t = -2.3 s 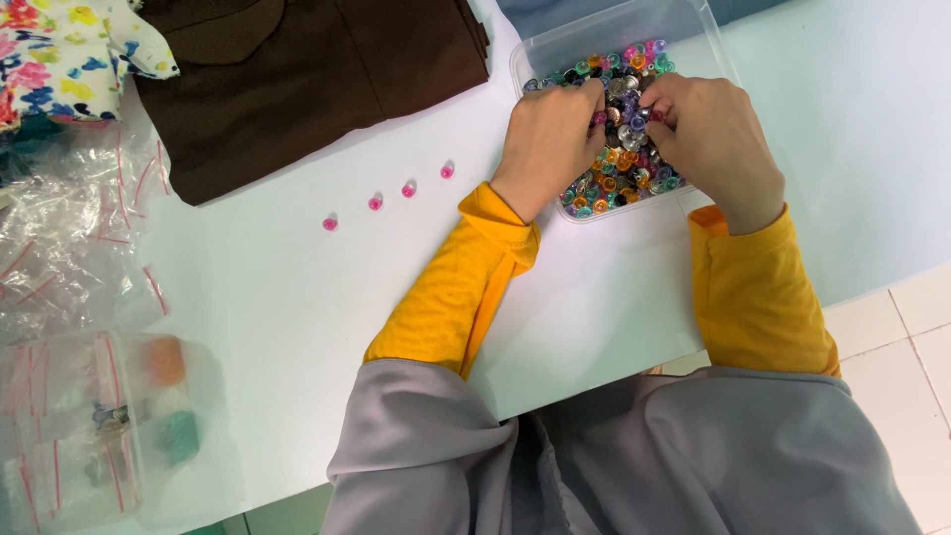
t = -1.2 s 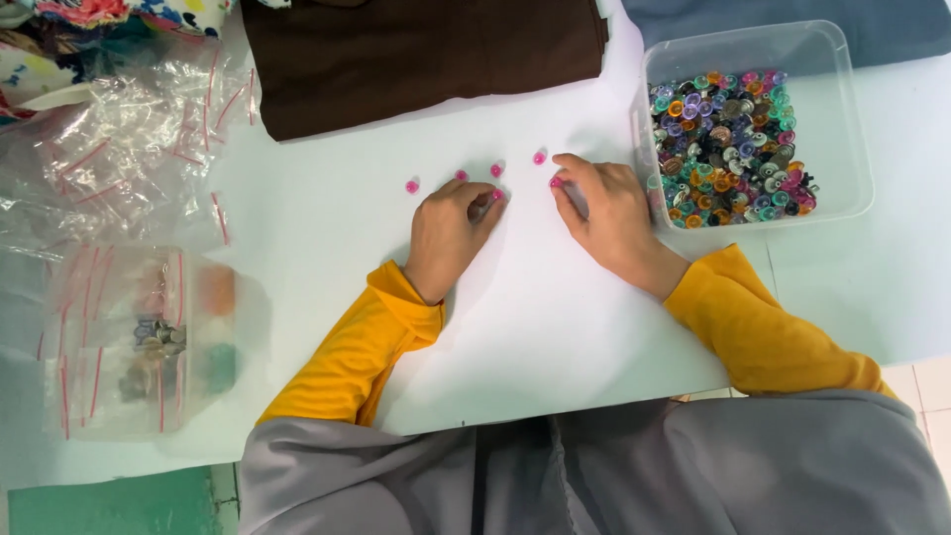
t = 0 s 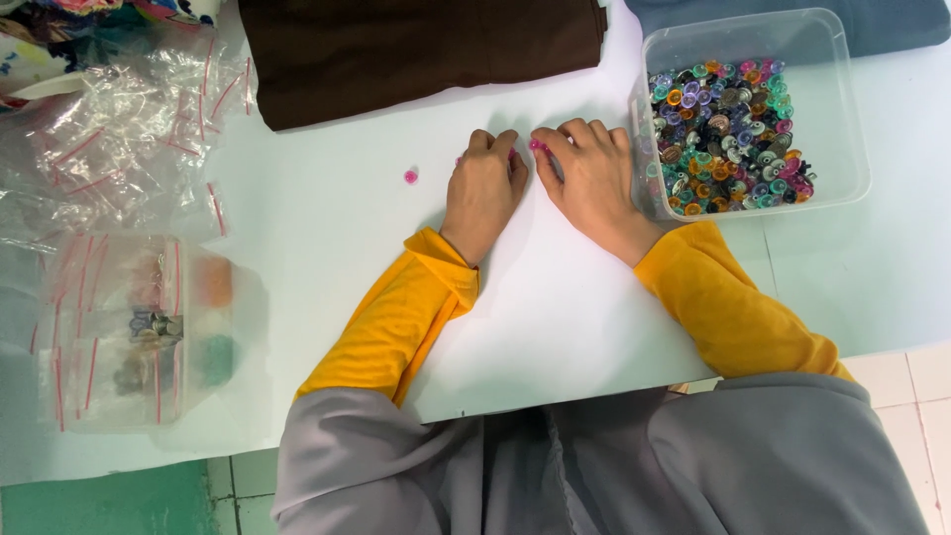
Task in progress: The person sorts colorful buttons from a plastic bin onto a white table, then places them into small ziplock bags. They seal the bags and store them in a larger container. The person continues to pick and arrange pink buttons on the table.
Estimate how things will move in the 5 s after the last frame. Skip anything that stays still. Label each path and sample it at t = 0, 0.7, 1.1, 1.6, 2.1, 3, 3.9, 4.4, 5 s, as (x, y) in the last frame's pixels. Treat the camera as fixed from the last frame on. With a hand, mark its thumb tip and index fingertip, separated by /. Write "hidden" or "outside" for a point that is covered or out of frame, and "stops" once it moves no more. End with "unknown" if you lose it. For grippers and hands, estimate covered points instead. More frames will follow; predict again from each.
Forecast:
pink button: (538, 146) (554, 147) (564, 140) stops
pink button: hidden hidden hidden hidden hidden hidden (721, 132) (682, 108) (425, 189)
pink button: hidden hidden hidden hidden hidden hidden (782, 81) (799, 75) (466, 179)
left hand: (513, 160)/(510, 137) (509, 165)/(506, 134) (528, 166)/(518, 120) (695, 204)/(680, 190) (674, 159)/(674, 172) (673, 143)/(680, 155) (729, 137)/(723, 124) (703, 119)/(701, 96) (425, 191)/(417, 186)
right hand: (537, 148)/(536, 136) (545, 150)/(548, 132) (566, 202)/(570, 167) (743, 208)/(743, 131) (749, 175)/(735, 124) (792, 99)/(772, 91) (791, 85)/(777, 75) (811, 79)/(812, 54) (465, 182)/(465, 178)

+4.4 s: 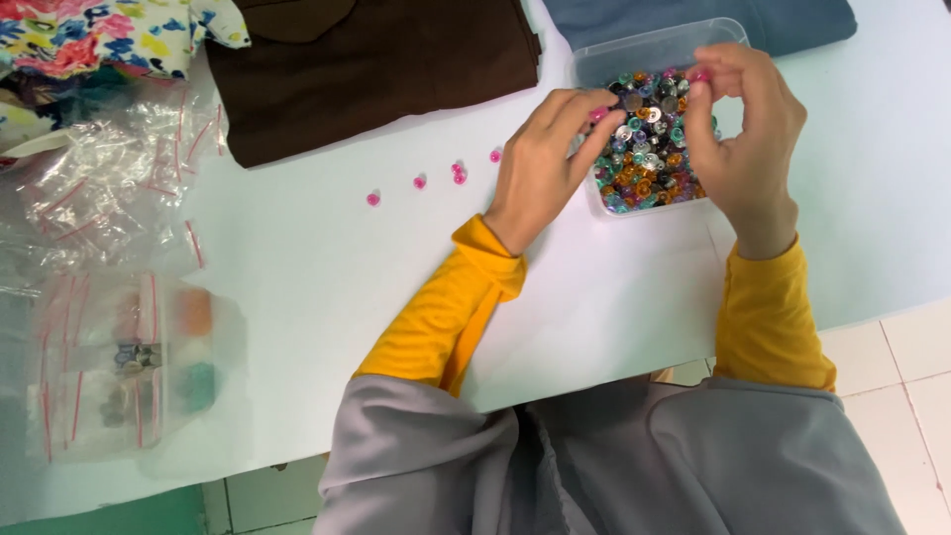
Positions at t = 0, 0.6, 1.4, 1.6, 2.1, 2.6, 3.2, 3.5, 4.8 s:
pink button: (597, 114) (382, 211) (366, 203) (369, 193) (373, 193) (384, 192) stops
pink button: (700, 76) (421, 198) (419, 189) (416, 183) stops
left hand: (616, 123)/(612, 103) (384, 213)/(375, 208) (380, 204)/(367, 188) (381, 192)/(372, 182) (383, 194)/(372, 181) (398, 208)/(375, 179) (628, 161)/(649, 165) (633, 165)/(639, 174) (634, 132)/(667, 116)
right hand: (706, 78)/(700, 56) (419, 201)/(419, 197) (408, 187)/(407, 178) (405, 182)/(407, 176) (410, 187)/(409, 177) (422, 203)/(419, 189) (702, 184)/(685, 145) (677, 194)/(675, 158) (698, 104)/(681, 98)

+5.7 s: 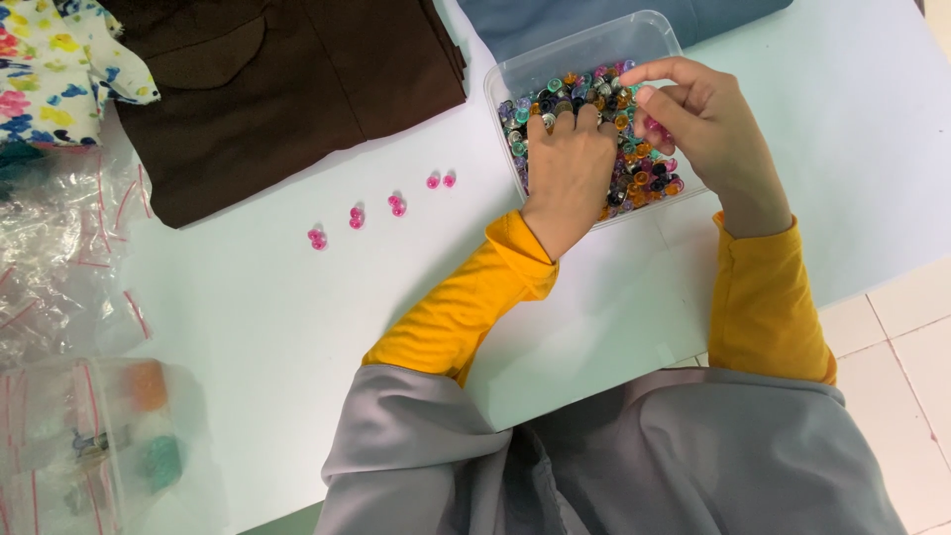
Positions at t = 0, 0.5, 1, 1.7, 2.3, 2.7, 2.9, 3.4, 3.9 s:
pink button: hidden hidden hidden (300, 206) (259, 275) (251, 272) (251, 276) (252, 284) hidden
pink button: (655, 129) hidden hidden hidden hidden hidden (205, 299) stops
small clear ziplock bag: hidden hidden hidden hidden hidden hidden hidden (115, 308) (94, 308)
left hand: (586, 144)/(598, 152) (611, 143)/(611, 96) (636, 119)/(631, 110) (318, 215)/(315, 186) (277, 277)/(266, 268) (277, 274)/(258, 264) (225, 301)/(191, 275) (165, 323)/(175, 323) (145, 303)/(105, 287)
right hand: (642, 95)/(620, 84) (627, 107)/(618, 91) (631, 100)/(632, 72) (466, 161)/(463, 157) (279, 244)/(282, 244) (262, 247)/(260, 240) (211, 281)/(203, 269) (107, 314)/(122, 312) (124, 302)/(98, 287)

